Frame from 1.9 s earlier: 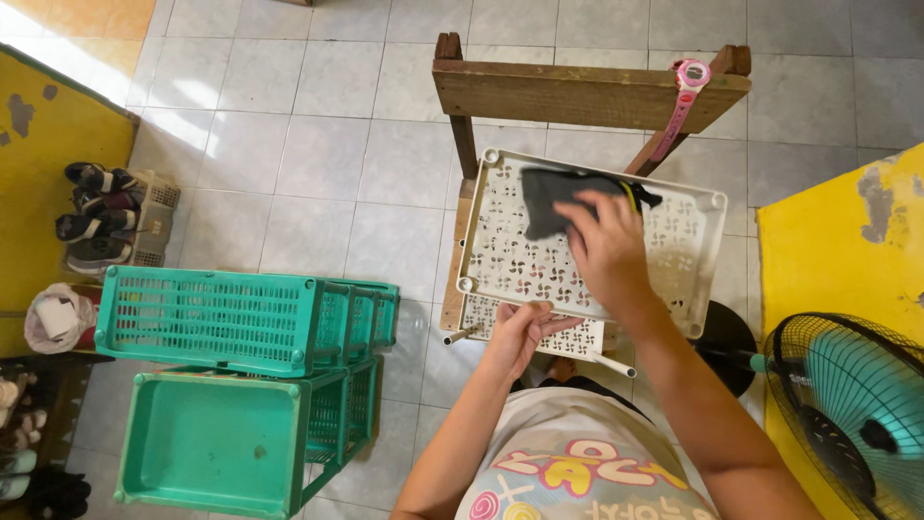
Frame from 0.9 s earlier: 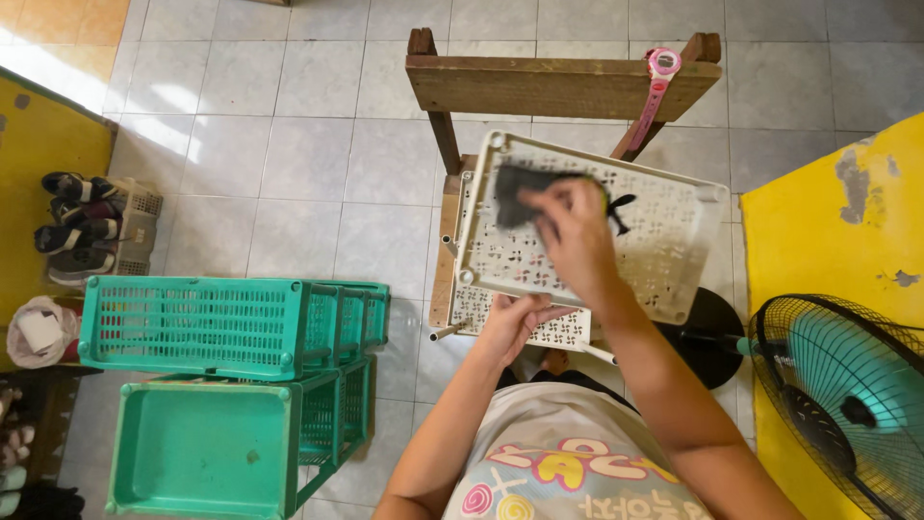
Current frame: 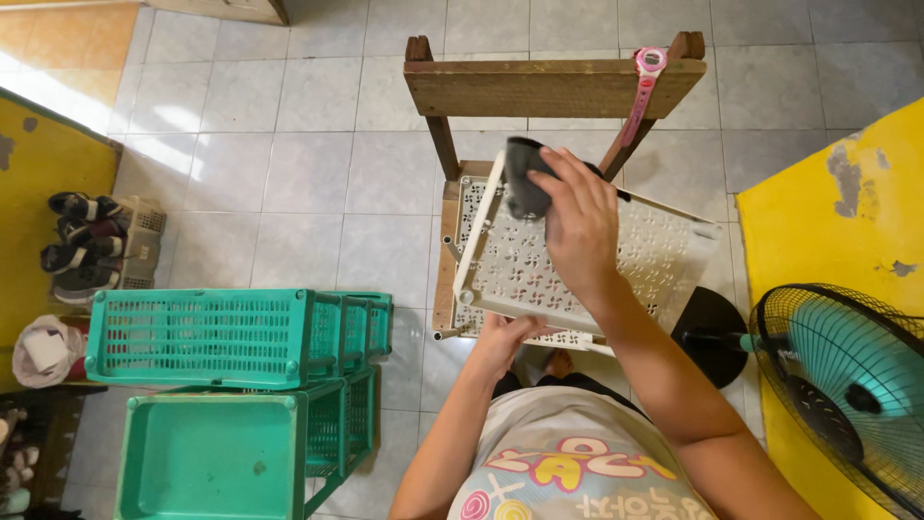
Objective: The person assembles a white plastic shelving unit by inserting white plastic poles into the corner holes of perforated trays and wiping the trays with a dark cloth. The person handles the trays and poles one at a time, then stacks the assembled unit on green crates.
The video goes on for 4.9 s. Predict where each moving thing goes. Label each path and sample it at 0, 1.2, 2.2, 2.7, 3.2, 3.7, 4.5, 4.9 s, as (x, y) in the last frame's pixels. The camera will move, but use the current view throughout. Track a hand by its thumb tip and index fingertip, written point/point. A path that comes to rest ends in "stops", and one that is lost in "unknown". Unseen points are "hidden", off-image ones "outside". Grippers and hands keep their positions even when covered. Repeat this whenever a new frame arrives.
white perforated tray: (585, 253) (531, 223) (524, 229) (507, 223) (540, 246) (506, 229) (534, 257) (542, 237)
dark cloth with yellow trim: (537, 179) (520, 270) (609, 214) (608, 240) (528, 193) (518, 281) (546, 217) (529, 249)
left hand: (538, 321)/(538, 287) (505, 301)/(497, 274) (478, 252)/(478, 238) (457, 251)/(480, 242) (470, 265)/(499, 258) (449, 262)/(480, 253) (529, 290)/(507, 281) (528, 277)/(514, 261)
right hand: (558, 209)/(539, 179) (531, 293)/(518, 276) (597, 252)/(578, 228) (588, 281)/(609, 254) (523, 223)/(498, 196) (519, 324)/(491, 306) (540, 213)/(549, 200) (544, 256)/(528, 232)

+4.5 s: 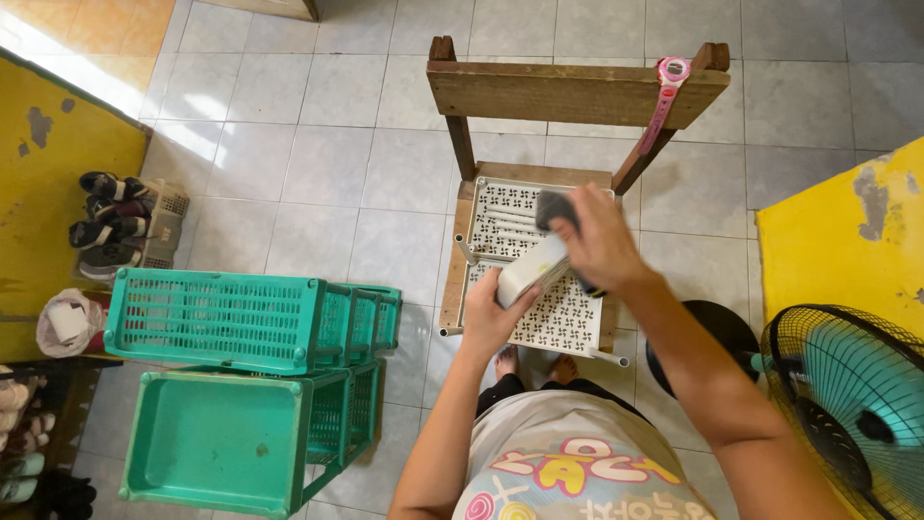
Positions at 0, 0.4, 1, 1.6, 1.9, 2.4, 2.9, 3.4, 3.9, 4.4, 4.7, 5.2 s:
white perforated tray: (546, 260) (555, 241) (550, 251) (495, 246) (540, 252) (528, 261) (523, 257) (541, 240) (543, 254) (528, 236) (523, 246) (544, 264)
dark cloth with yellow trim: (560, 221) (543, 249) (594, 211) (571, 243) (548, 245) (593, 234) (626, 224) (646, 227) (601, 224) (600, 254) (601, 252) (614, 243)
left hand: (538, 293)/(516, 282) (538, 280)/(525, 263) (534, 289)/(517, 268) (469, 273)/(408, 216) (503, 279)/(471, 255) (493, 295)/(469, 279) (469, 298)/(447, 283) (485, 269)/(435, 222) (540, 274)/(527, 249) (483, 258)/(472, 238) (427, 252)/(465, 232) (475, 284)/(486, 275)
right hand: (554, 216)/(564, 204) (555, 260)/(541, 234) (588, 229)/(596, 191) (545, 248)/(558, 212) (514, 288)/(515, 228) (546, 269)/(553, 213) (641, 206)/(627, 185) (669, 181)/(636, 191) (595, 214)/(591, 204) (631, 204)/(598, 205) (631, 216)/(598, 223) (628, 214)/(607, 227)

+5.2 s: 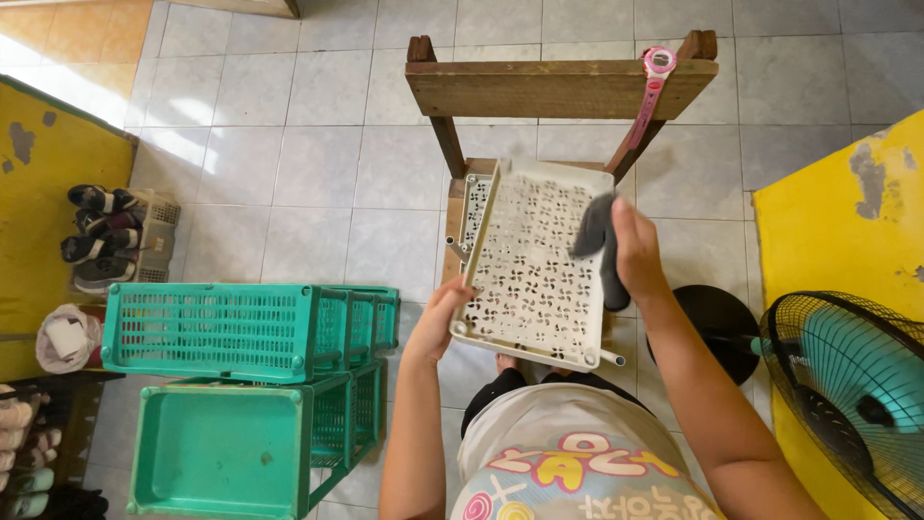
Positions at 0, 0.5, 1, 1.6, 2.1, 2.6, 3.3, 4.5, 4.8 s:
white perforated tray: (534, 264) (519, 248) (525, 268) (486, 258) (489, 246) (547, 274) (535, 302) stops
dark cloth with yellow trim: (601, 243) (515, 265) (537, 268) (565, 211) (538, 207) stops
left hand: (465, 288)/(477, 278) (473, 300)/(474, 274) (479, 310)/(481, 291) (450, 303)/(445, 286) (485, 307)/(470, 288) (420, 269)/(422, 260) (435, 281)/(436, 279) (436, 240)/(448, 252) (436, 240)/(451, 250)
right hand: (615, 210)/(595, 223) (506, 312)/(481, 290) (536, 261)/(531, 242) (572, 203)/(576, 188) (585, 269)/(590, 264) (651, 260)/(654, 241) (627, 272)/(631, 253) (627, 277)/(613, 266) (628, 277)/(618, 266)

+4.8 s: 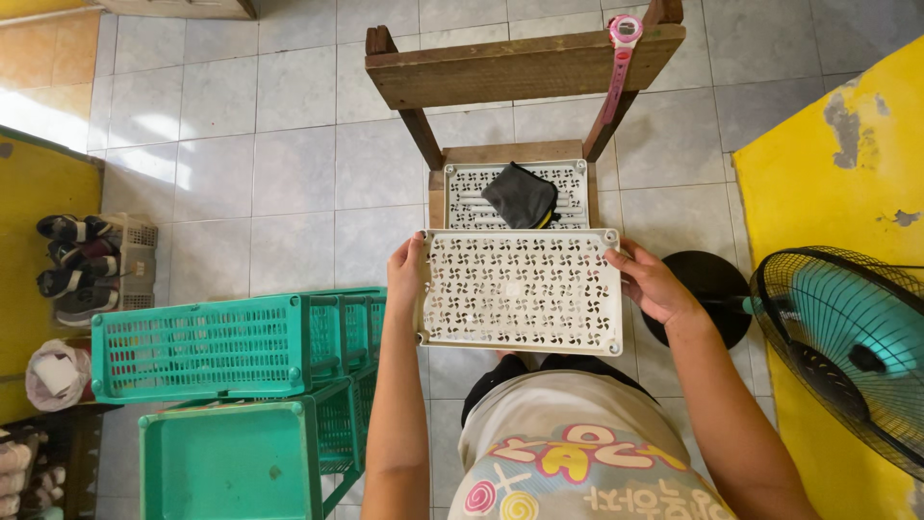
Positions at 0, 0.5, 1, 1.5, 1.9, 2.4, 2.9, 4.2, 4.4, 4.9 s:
white perforated tray: (520, 290) (526, 285) (517, 275) (520, 282) (530, 276) (529, 276) (529, 274) (537, 276) (528, 276) (527, 268)
left hand: (417, 236)/(434, 244) (405, 263)/(419, 261) (417, 319)/(432, 326) (428, 324)/(410, 315) (552, 250)/(548, 235) (628, 209)/(609, 217) (631, 210)/(623, 193) (492, 264)/(455, 226) (484, 270)/(438, 233) (440, 245)/(417, 213)
right hand: (613, 252)/(603, 241) (614, 234)/(615, 227) (444, 342)/(436, 318) (448, 346)/(440, 328) (644, 226)/(637, 214) (616, 234)/(614, 215) (623, 232)/(620, 219) (590, 256)/(612, 218) (577, 267)/(604, 224) (594, 235)/(618, 198)

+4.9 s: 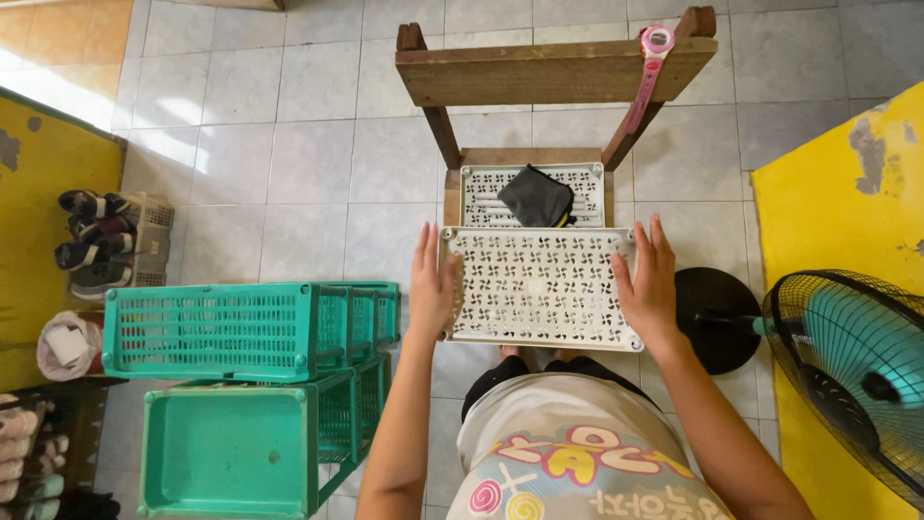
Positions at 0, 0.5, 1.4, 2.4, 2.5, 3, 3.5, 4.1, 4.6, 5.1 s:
white perforated tray: (540, 287) (541, 294) (536, 295) (513, 290) (512, 288) (503, 292) (485, 300) (483, 275) (482, 235) (483, 238)
dark cloth with yellow trim: (536, 196) (536, 196) (536, 196) (536, 196) (536, 196) (536, 196) (536, 196) (536, 196) (536, 196) (584, 232)
white perforated tray holding loose poles: (531, 198) (531, 198) (531, 198) (531, 198) (529, 202) (536, 207) (570, 231) (580, 239) (578, 232) (578, 232)
left hand: (455, 257)/(434, 224) (473, 260)/(445, 226) (448, 251)/(442, 241) (472, 297)/(445, 275) (470, 292)/(437, 272) (432, 303)/(402, 264) (411, 250)/(401, 233) (431, 262)/(411, 244) (435, 224)/(424, 205) (602, 302)/(602, 276)
right hand: (611, 259)/(638, 224) (590, 263)/(620, 223) (593, 250)/(604, 228) (614, 224)/(611, 226) (601, 222)/(597, 227) (586, 240)/(587, 242) (580, 297)/(577, 288) (570, 293)/(563, 294) (562, 287)/(566, 300) (583, 246)/(590, 238)

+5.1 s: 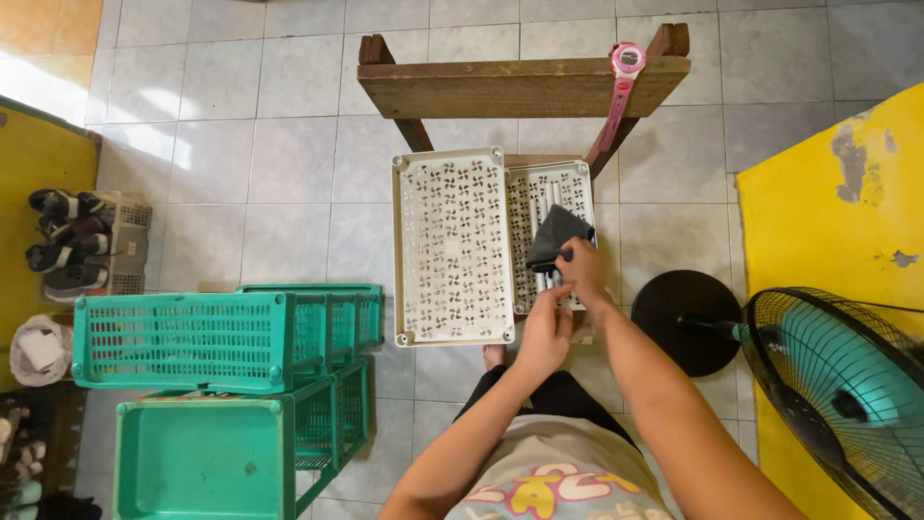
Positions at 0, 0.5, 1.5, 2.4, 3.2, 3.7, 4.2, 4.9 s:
dark cloth with yellow trim: (559, 237) (610, 268) (562, 238) (535, 276) (521, 317) (514, 322) (592, 261) (605, 273)
white plastic pole: hidden (539, 239) (595, 238) (556, 253) (486, 244) (449, 236) (451, 228) (474, 253)
left hand: (567, 313)/(568, 288) (548, 286)/(535, 272) (560, 315)/(558, 312) (475, 270)/(474, 255) (499, 268)/(503, 258) (468, 256)/(470, 246) (467, 248)/(442, 231) (562, 288)/(544, 280)
right hand: (557, 252)/(564, 243) (624, 276)/(621, 263) (602, 219)/(584, 208) (566, 237)/(543, 259) (519, 289)/(507, 272) (505, 307)/(502, 295) (636, 258)/(610, 248) (640, 266)/(619, 261)

